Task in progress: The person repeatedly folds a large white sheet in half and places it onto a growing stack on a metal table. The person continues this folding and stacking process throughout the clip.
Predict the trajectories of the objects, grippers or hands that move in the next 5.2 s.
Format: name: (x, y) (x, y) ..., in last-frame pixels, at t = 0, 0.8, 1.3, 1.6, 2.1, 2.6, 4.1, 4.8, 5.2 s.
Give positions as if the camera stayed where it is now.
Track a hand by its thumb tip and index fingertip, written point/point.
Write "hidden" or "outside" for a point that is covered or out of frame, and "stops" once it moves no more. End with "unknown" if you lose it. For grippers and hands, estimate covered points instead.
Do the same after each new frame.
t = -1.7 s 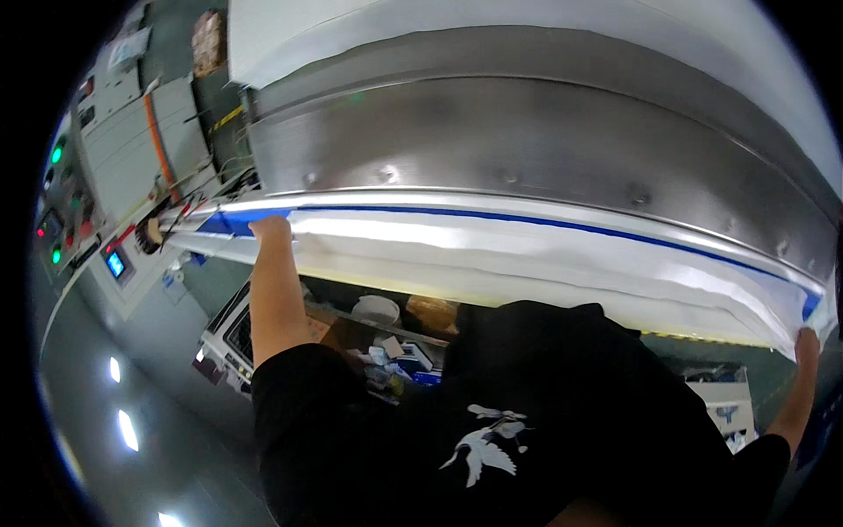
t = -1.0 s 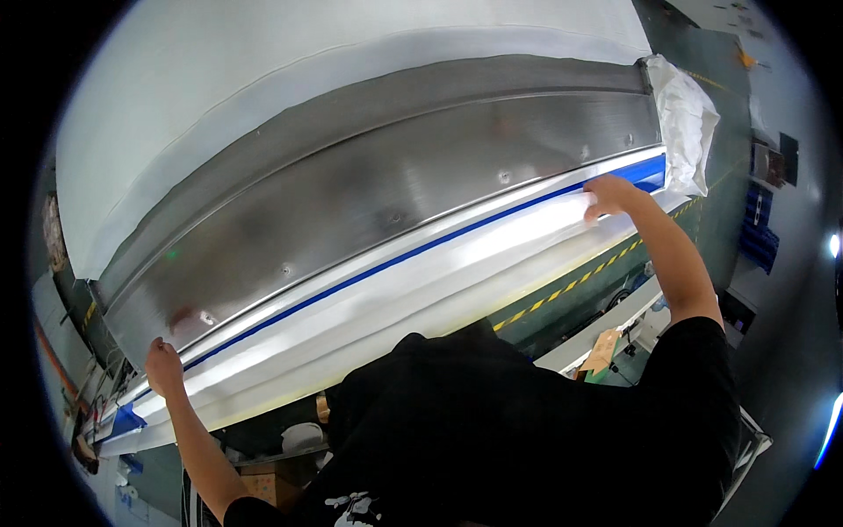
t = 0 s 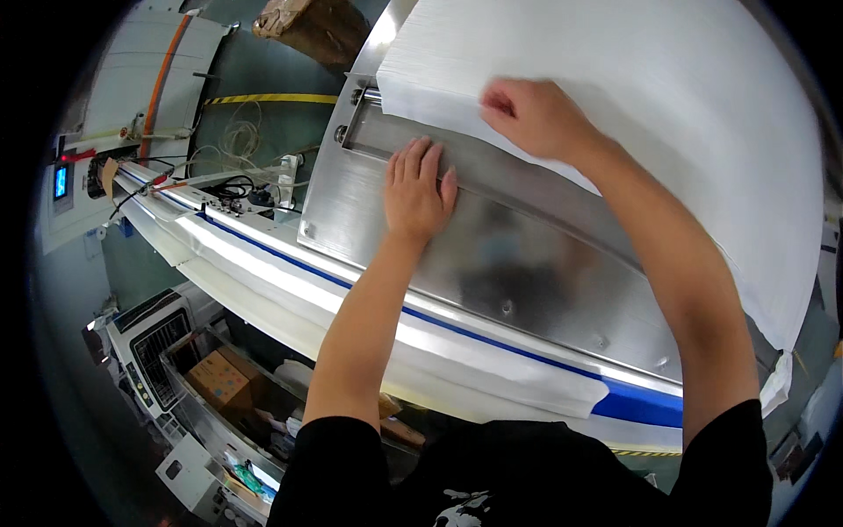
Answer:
long bundle of folded white sheets: hidden hidden hidden hidden (531, 131) (537, 148) (684, 267) (744, 302) (622, 403)
left hand: (451, 172)/(439, 147) (413, 109)/(399, 75) (408, 100)/(406, 68) (406, 102)/(408, 72) (414, 101)/(411, 75) (401, 126)/(400, 102) (313, 102)/(319, 93) (249, 101)/(271, 87) (278, 287)/(280, 280)
right hand: (491, 112)/(496, 111) (427, 59)/(437, 58) (434, 55)/(440, 55) (435, 56)/(441, 54) (436, 54)/(443, 51) (434, 56)/(442, 54) (777, 351)/(779, 341) (791, 400)/(796, 385) (740, 438)/(739, 432)

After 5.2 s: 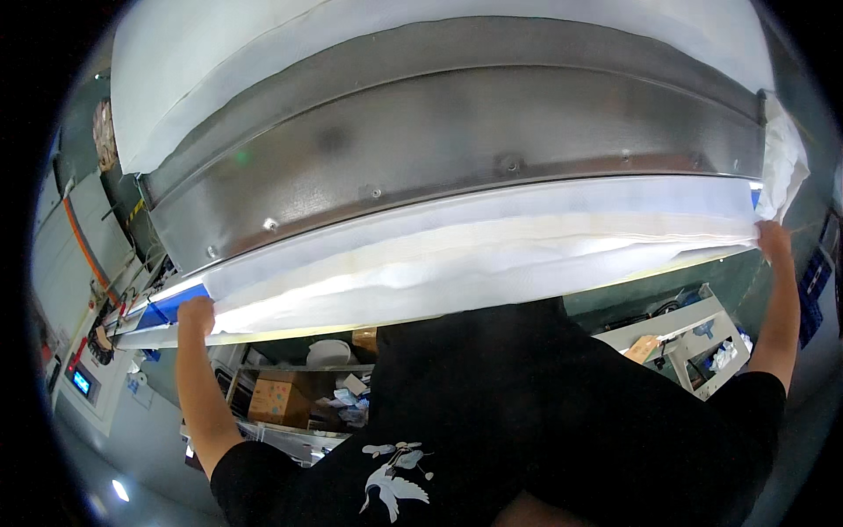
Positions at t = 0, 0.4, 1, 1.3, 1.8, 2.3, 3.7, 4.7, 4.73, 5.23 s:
long bundle of folded white sheets: (487, 250) (443, 268) (465, 249) (433, 297) (388, 318) (391, 376) hidden hidden hidden hidden
crumpled white sheet: hidden hidden hidden hidden (526, 271) (626, 268) hidden hidden hidden hidden
left hand: (205, 315)/(207, 308) (218, 300)/(216, 300) (198, 281)/(199, 280) (306, 283)/(287, 266) (363, 308)/(333, 282) (637, 367)/(639, 317) (208, 193)/(189, 185) (133, 163)/(110, 157) (135, 164)/(112, 156) (140, 160)/(123, 151)
right hand: (763, 235)/(760, 226) (755, 231)/(757, 232) (697, 241)/(693, 222) (696, 266)/(694, 242) (705, 272)/(703, 246) (534, 383)/(533, 319) (176, 152)/(190, 141) (129, 118)/(135, 109) stops

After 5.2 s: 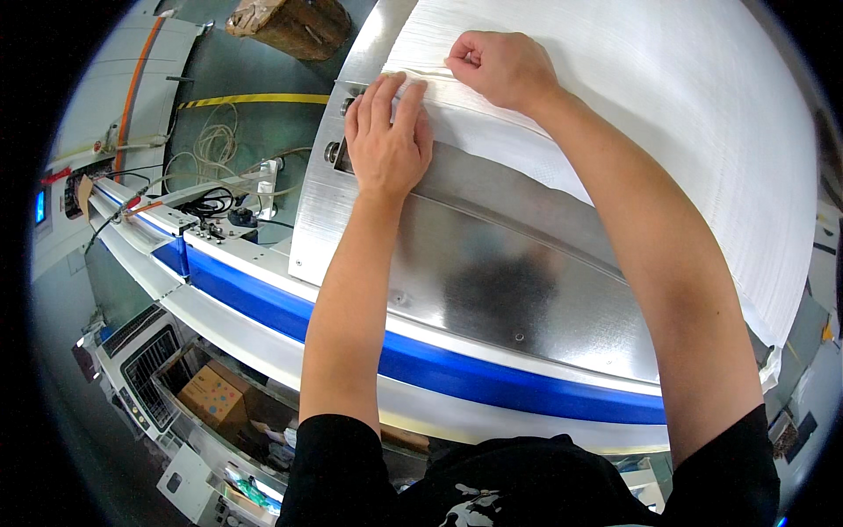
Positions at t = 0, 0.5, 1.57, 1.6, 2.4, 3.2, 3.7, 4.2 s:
long bundle of folded white sheets: hidden (547, 146) (557, 155) (557, 155) (641, 215) (709, 276) (670, 245) (636, 229)
left hand: (419, 111)/(421, 82) (423, 109)/(420, 82) (412, 126)/(418, 95) (412, 127)/(417, 98) (389, 135)/(410, 103) (284, 94)/(284, 88) (258, 116)/(262, 106) (328, 100)/(332, 70)
right hand: (457, 62)/(461, 61) (453, 59)/(464, 56) (459, 77)/(461, 65) (460, 75)/(461, 65) (697, 236)/(692, 248) (773, 333)/(773, 328) (766, 334)/(768, 328) (766, 344)/(772, 330)

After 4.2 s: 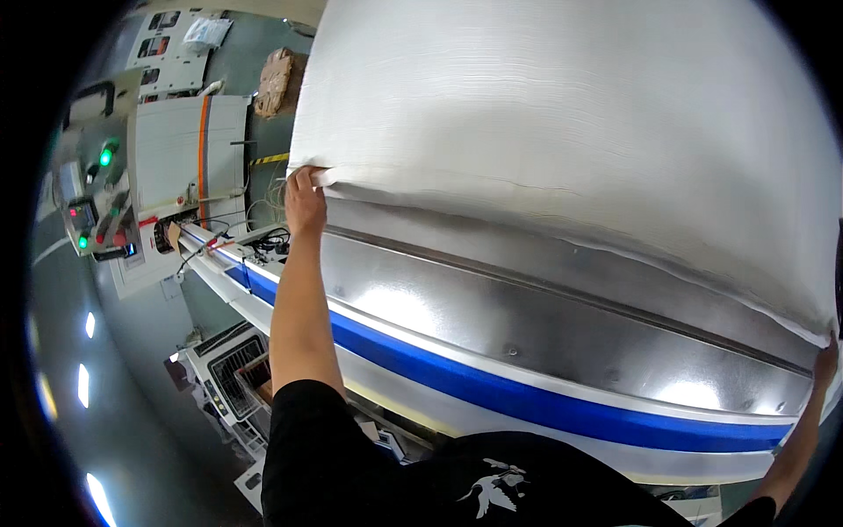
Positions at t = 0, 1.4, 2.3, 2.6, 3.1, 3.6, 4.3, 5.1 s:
long bundle of folded white sheets: (573, 227) (584, 204) (645, 249) (627, 244) (594, 323) (551, 403) (590, 456) (219, 517)
left hand: (313, 187)/(307, 170) (325, 193)/(333, 173) (297, 181)/(297, 176) (304, 175)/(313, 166) (263, 256)/(272, 243) (313, 316)/(311, 314) (339, 280)/(336, 271) (365, 325)/(371, 336)
right hand: (827, 347)/(833, 327) (405, 182)/(433, 193) (825, 335)/(825, 329) unknown

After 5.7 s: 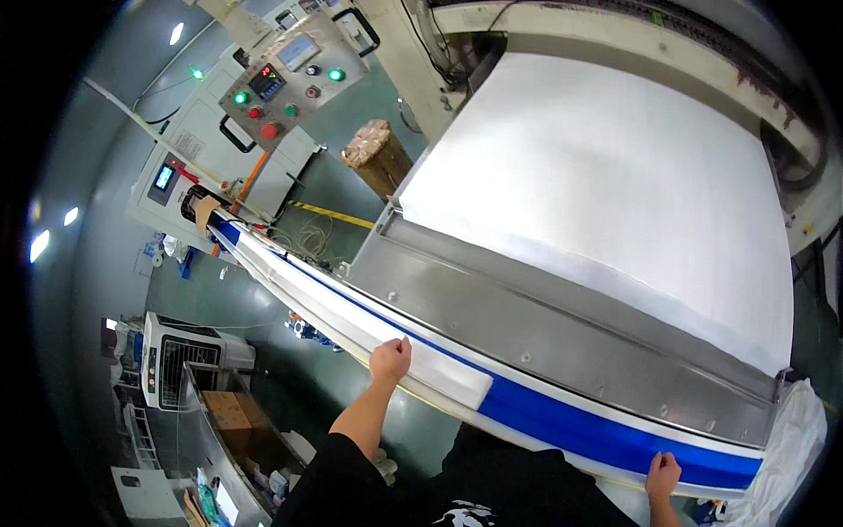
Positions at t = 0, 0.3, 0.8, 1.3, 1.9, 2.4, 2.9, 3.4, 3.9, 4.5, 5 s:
left hand: (406, 338)/(402, 351) (405, 338)/(401, 349) (403, 336)/(399, 349) (403, 336)/(398, 348) (405, 339)/(400, 352) (421, 348)/(415, 357) (411, 236)/(404, 235) (409, 203)/(398, 198) (407, 207)/(400, 202) (409, 206)/(400, 191) (416, 225)/(418, 213)
right hand: (661, 453)/(660, 465) (659, 451)/(661, 462) (656, 452)/(657, 462) (656, 453)/(656, 461) (655, 453)/(656, 460) (643, 432)/(646, 438) (499, 299)/(502, 287) (463, 278)/(467, 271) (430, 200)/(436, 201) (433, 196)/(439, 197) (434, 194)/(437, 194)

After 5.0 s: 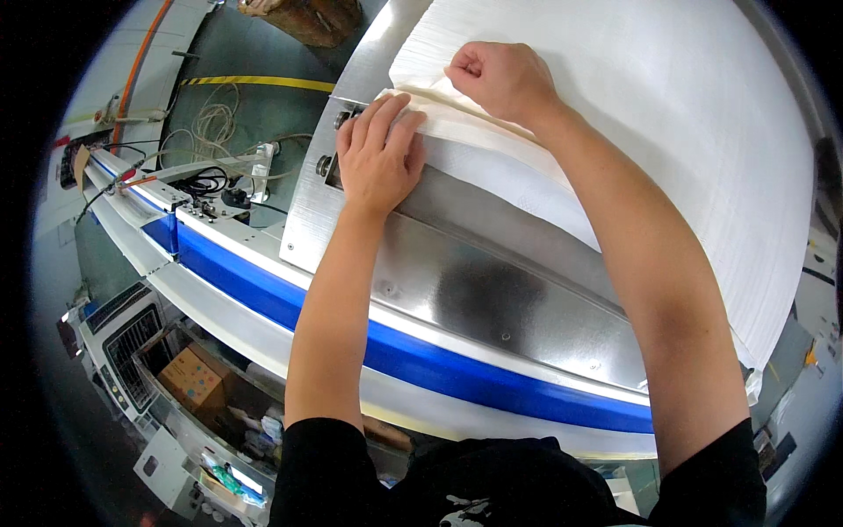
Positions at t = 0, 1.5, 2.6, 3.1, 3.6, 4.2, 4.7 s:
long bundle of folded white sheets: (547, 165) (678, 286) (634, 254) (630, 251) (614, 220) (545, 173) (653, 247)
left hand: (414, 136)/(422, 113) (332, 90)/(328, 90) (326, 105)/(333, 97) (364, 106)/(379, 94) (380, 107)/(386, 74) (382, 119)/(392, 107) (391, 119)/(409, 96)
right hand: (457, 71)/(461, 70) (750, 331)/(740, 341) (747, 364)/(751, 357) (747, 369)/(752, 358) (730, 368)/(741, 353) (613, 226)/(613, 191) (612, 197)/(605, 212)

